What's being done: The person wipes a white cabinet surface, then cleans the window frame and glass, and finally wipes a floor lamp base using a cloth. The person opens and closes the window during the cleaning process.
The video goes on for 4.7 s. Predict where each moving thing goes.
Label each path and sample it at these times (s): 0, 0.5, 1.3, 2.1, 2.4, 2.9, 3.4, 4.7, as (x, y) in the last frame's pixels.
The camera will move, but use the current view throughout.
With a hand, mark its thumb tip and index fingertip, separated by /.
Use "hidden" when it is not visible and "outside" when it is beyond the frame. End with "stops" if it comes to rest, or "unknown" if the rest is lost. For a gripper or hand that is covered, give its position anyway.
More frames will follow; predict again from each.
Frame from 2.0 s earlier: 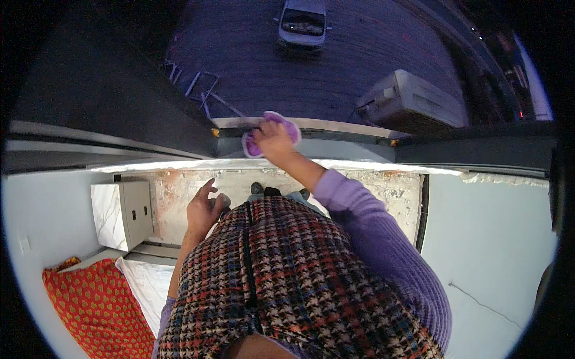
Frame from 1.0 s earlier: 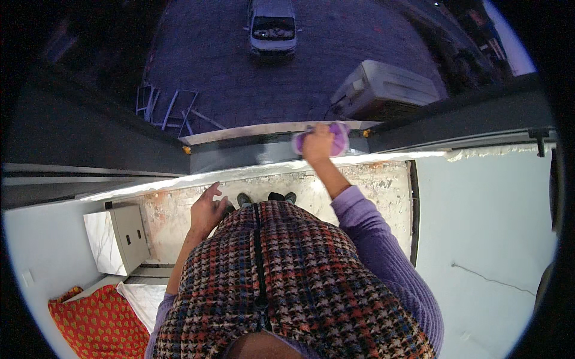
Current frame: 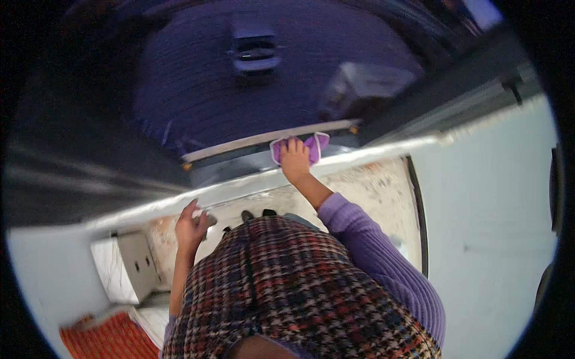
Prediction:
purple cloth with white trim: (300, 149) (240, 189) (243, 190) (257, 198) (266, 203) (277, 184) (286, 181) (406, 176)
yellow-green rag: (208, 221) (228, 226) (251, 222) (262, 229) (269, 234) (276, 216) (279, 212) (401, 184)
dark-framed window sash with handle: (467, 109) (467, 109) (491, 102) (501, 171) (504, 188) (514, 186) (505, 186) (489, 197)
left hand: (205, 214)/(196, 201) (237, 213)/(206, 181) (252, 197)/(240, 182) (265, 205)/(255, 191) (275, 211)/(267, 198) (285, 194)/(277, 177) (293, 193)/(287, 175) (409, 192)/(403, 171)
right hand: (284, 152)/(287, 142) (250, 186)/(242, 173) (511, 88)/(506, 92) (541, 215)/(538, 196) (533, 256)/(538, 236) (499, 226)/(517, 228) (498, 235)/(514, 242) (407, 172)/(395, 170)

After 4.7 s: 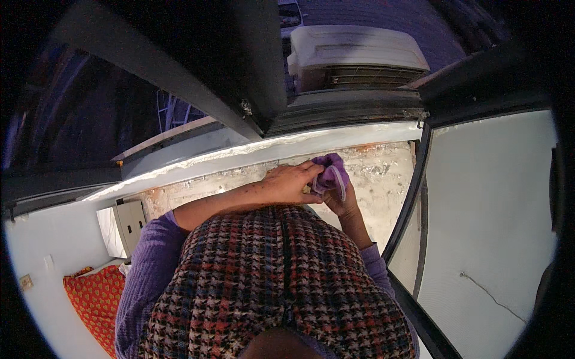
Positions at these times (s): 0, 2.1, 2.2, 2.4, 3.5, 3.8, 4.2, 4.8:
purple cloth with white trim: (331, 175) (359, 121) (385, 120) (413, 112) (417, 95) (410, 91) (386, 90) (347, 96)
yellow-green rag: (308, 188) (250, 177) (264, 165) (323, 143) (306, 141) (299, 141) stops
left hand: (319, 202)/(322, 168) (255, 167)/(255, 153) (277, 161)/(275, 146) (329, 153)/(332, 129) (289, 148)/(308, 139) (281, 152)/(299, 138) stops
right hand: (340, 169)/(322, 163) (364, 122)/(365, 115) (391, 121)/(395, 115) (408, 116)/(415, 114) (412, 102)/(416, 96) (402, 98)/(403, 98) (383, 98)/(385, 97) (346, 91)/(352, 87)

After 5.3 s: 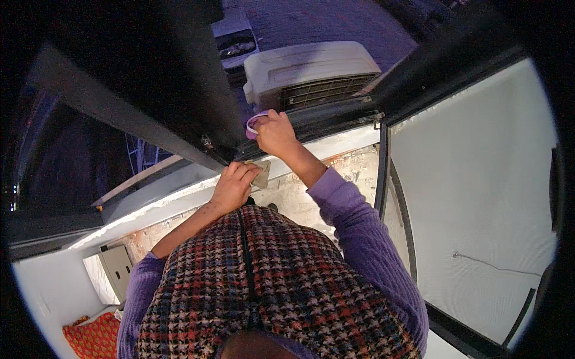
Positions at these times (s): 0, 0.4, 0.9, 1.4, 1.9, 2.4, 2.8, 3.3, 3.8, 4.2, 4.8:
purple cloth with white trim: (256, 125) (372, 119) (363, 107) (339, 100) (379, 98) (306, 114) (296, 140) (308, 137) (332, 128) (331, 125) (363, 116)
yellow-green rag: (261, 173) (254, 177) (243, 179) (255, 168) (262, 170) (257, 171) (239, 182) (235, 188) (235, 187) (230, 189) (236, 193)
left hand: (246, 186)/(259, 169) (240, 188)/(253, 172) (231, 191)/(242, 174) (242, 183)/(253, 164) (249, 184)/(261, 166) (243, 184)/(255, 166) (228, 193)/(237, 176) (222, 197)/(231, 181) (223, 194)/(233, 180) (218, 200)/(227, 182) (222, 199)/(232, 184)
right hand: (262, 134)/(264, 130) (367, 115)/(379, 113) (361, 108)/(367, 108) (332, 107)/(334, 108) (380, 92)/(387, 93) (318, 120)/(315, 108) (293, 149)/(296, 142) (305, 149)/(300, 137) (324, 135)/(322, 128) (320, 137)/(325, 135) (359, 116)/(364, 114)

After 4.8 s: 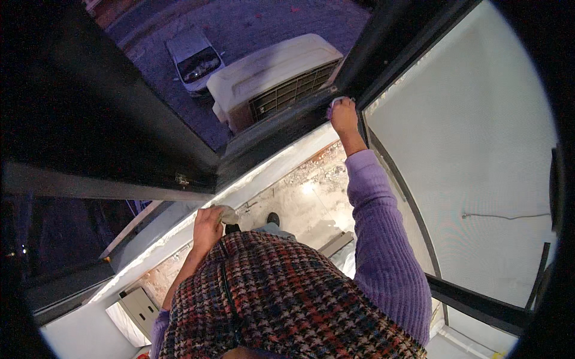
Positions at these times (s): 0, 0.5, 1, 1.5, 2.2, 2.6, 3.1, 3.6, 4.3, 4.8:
purple cloth with white trim: (336, 107) (298, 227) (386, 273) (321, 270) (234, 195) (237, 204) (324, 279) (358, 265) (412, 268) (440, 248)
yellow-green rag: (228, 215) (248, 214) (245, 229) (240, 245) (212, 246) (213, 252) (216, 245) (290, 212) (303, 181) (426, 182)
dark-framed window sash with handle: (463, 166) (463, 166) (495, 185) (495, 158) outside (276, 46) stops
left hand: (217, 223)/(222, 208) (236, 220)/(246, 205) (236, 233)/(243, 218) (232, 248)/(239, 235) (207, 251)/(207, 235) (208, 257)/(208, 242) (208, 246)/(214, 234) (288, 210)/(294, 198) (307, 182)/(299, 175) (424, 182)/(419, 180)
right hand: (332, 108)/(336, 105) (294, 224)/(295, 220) (396, 265)/(394, 260) (310, 256)/(324, 254) (221, 186)/(238, 174) (220, 198)/(232, 187) (322, 273)/(326, 271) (363, 273)/(364, 268) (420, 270)/(414, 264) (440, 248)/(436, 247)

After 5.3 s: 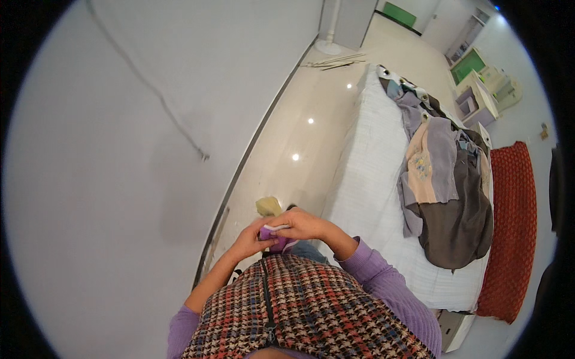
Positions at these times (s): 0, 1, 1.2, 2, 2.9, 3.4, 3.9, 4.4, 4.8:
purple cloth with white trim: (277, 238) (337, 75) (368, 71) (379, 32) (390, 34) (389, 19) (383, 12) (376, 9) (370, 13)
yellow-green rag: (268, 207) (358, 95) (369, 81) (380, 28) (392, 32) (385, 17) (378, 11) (372, 9) (370, 14)
left hand: (275, 237)/(272, 221) (317, 59)/(320, 52) (324, 39)/(327, 38) (276, 73)/(272, 73) (338, 39)/(335, 41) (356, 29)/(354, 30) (383, 8)/(383, 12) (381, 9)/(376, 9) (378, 11)/(375, 12)
right hand: (276, 234)/(269, 226) (344, 77)/(344, 76) (368, 71)/(371, 73) (385, 34)/(385, 34) (397, 34)/(397, 34) (392, 20)/(390, 19) (388, 11)/(386, 12) (377, 7)/(372, 10) (370, 11)/(366, 14)

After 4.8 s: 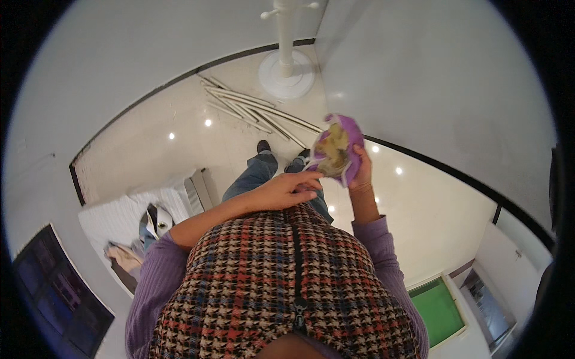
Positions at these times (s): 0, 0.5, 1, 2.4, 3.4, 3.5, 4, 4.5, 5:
purple cloth with white trim: (343, 149) (374, 104) (367, 125) (435, 22) (399, 32) (398, 33) (350, 49) (342, 54) outside
yellow-green rag: (332, 149) (353, 103) (357, 108) (348, 31) (329, 38) (328, 39) (334, 41) (349, 30) (370, 15)
left hand: (314, 196)/(322, 177) (300, 188)/(304, 176) (347, 121)/(342, 100) (440, 74)/(393, 1) (365, 43)/(358, 21) (363, 43)/(354, 21) (339, 51)/(332, 30) (339, 51)/(326, 32) outside
right hand: (355, 146)/(341, 131) (382, 106)/(370, 93) (384, 121)/(367, 100) (409, 51)/(424, 41) (382, 58)/(394, 39) (381, 59)/(394, 39) (362, 55)/(362, 35) (357, 44)/(350, 36) outside

